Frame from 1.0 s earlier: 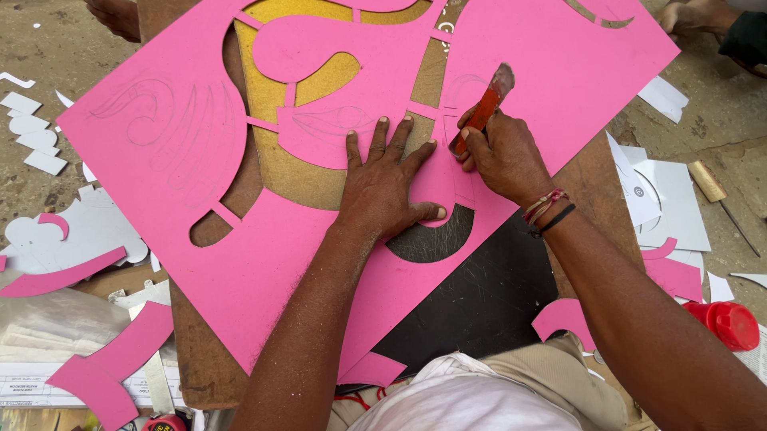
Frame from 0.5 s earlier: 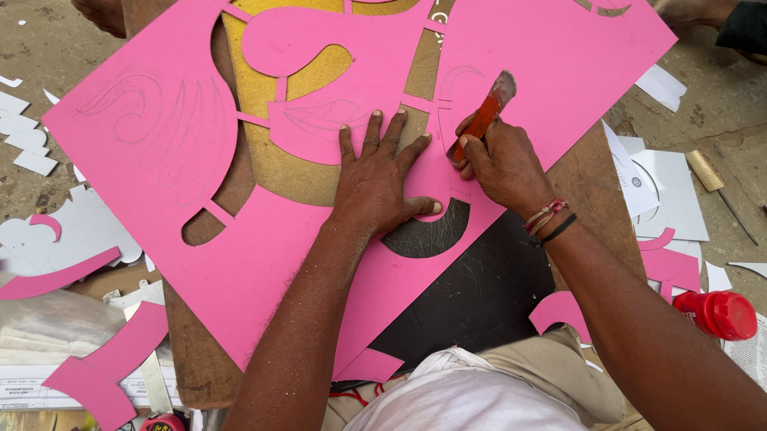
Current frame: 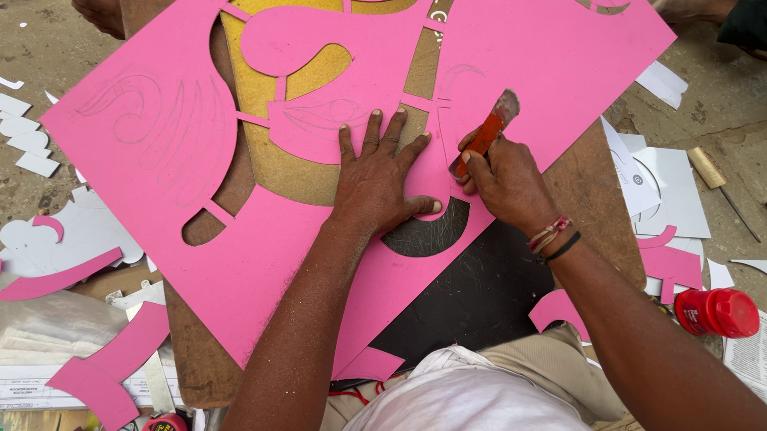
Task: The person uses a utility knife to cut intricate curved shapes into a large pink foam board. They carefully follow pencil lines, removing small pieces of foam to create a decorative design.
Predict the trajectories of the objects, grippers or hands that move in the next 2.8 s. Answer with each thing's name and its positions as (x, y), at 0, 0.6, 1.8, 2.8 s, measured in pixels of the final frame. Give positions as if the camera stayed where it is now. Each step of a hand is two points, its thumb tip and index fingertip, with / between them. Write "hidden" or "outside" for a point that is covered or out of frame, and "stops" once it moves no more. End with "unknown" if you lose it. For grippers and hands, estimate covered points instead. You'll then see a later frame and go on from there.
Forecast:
red-handled utility knife: (485, 134) (489, 152) (483, 71) (485, 72)
right hand: (466, 150)/(462, 158) (470, 165)/(467, 168) (461, 86)/(456, 88) (461, 85)/(458, 85)

